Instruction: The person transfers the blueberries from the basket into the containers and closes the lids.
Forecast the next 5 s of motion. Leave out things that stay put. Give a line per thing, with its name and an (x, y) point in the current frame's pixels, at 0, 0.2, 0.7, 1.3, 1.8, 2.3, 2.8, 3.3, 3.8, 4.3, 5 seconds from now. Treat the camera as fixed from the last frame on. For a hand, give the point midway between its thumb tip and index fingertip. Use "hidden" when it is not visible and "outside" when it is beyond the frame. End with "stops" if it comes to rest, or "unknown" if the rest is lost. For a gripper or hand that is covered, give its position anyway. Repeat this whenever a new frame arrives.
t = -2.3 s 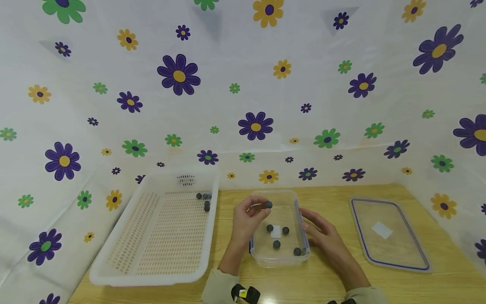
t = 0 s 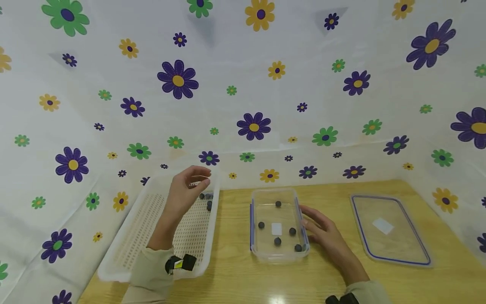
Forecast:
dark blueberry: (202, 196) (202, 196) (202, 196) (202, 197) (202, 196) (204, 192) (207, 188) (211, 181) (232, 187) (245, 191) (261, 202)
left hand: (212, 176) (205, 177) (202, 188) (205, 197) (206, 197) (205, 195) (205, 185) (216, 180) (240, 186) (252, 190) (267, 203)

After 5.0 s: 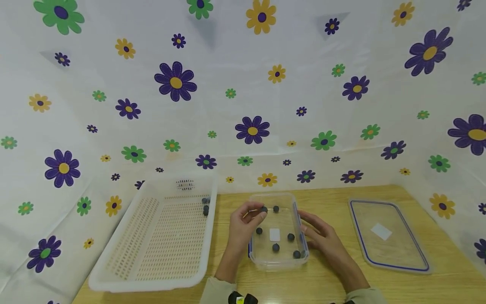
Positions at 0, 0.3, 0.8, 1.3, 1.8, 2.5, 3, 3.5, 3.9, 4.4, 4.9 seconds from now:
dark blueberry: (264, 209) (268, 211) (268, 213) (256, 265) stops
dark blueberry: (206, 213) (206, 213) (206, 213) (206, 213) (206, 213) (206, 213) (206, 213) (206, 213) (206, 216) (202, 205) (201, 188)
left hand: (265, 208) (268, 210) (270, 211) (270, 212) (266, 206) (208, 188) (209, 195) (209, 207) (210, 213) (206, 205) (206, 187)

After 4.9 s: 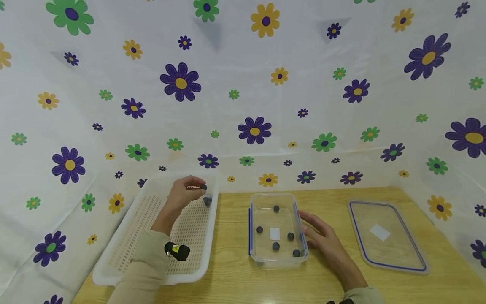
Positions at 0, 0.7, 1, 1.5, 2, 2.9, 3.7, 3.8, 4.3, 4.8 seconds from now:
dark blueberry: (204, 187) (225, 184) (247, 194) (263, 206) (272, 216) (283, 233) stops
left hand: (208, 186) (229, 185) (249, 193) (264, 206) (273, 215) (273, 214) (225, 178) (220, 176) (209, 180) (209, 194)

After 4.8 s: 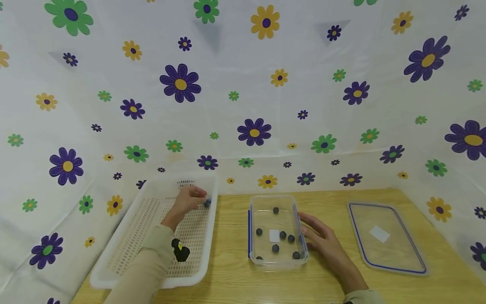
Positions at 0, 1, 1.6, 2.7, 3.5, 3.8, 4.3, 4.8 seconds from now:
blueberry: (207, 204) (206, 203) (207, 200) (216, 181) (251, 192) (263, 200) (268, 213) (270, 214)
left hand: (208, 196) (210, 203) (208, 201) (218, 180) (253, 192) (264, 200) (270, 210) (271, 213)

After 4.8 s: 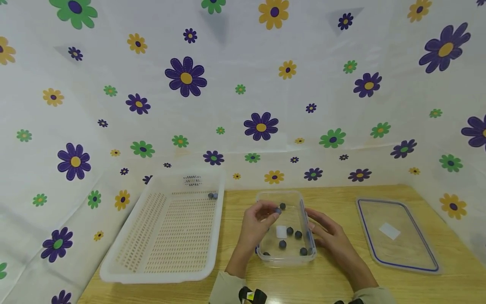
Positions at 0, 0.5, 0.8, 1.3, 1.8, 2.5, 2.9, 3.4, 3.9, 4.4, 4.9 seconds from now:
blueberry: (278, 210) (283, 221) stops
blueberry: (210, 195) (210, 195) (210, 195) (210, 195) (210, 195) (210, 195) (210, 195) (211, 196) (212, 195) (209, 187) (214, 175)
left hand: (278, 209) (279, 209) (278, 206) (253, 192) (221, 173) (208, 180) (210, 191) (214, 195) (213, 195) (211, 184) (216, 173)

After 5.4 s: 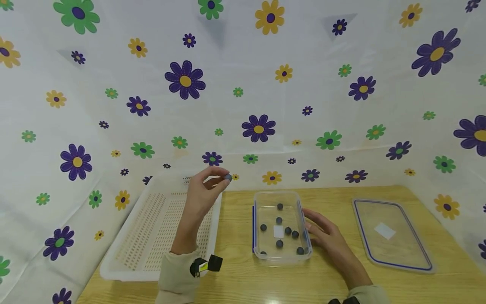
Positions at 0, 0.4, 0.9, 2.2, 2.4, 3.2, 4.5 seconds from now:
blueberry: (229, 177) (244, 190) (259, 199) (275, 217) (268, 226) stops
left hand: (230, 178) (247, 189) (262, 198) (277, 214) (277, 214) (263, 197) (213, 190)

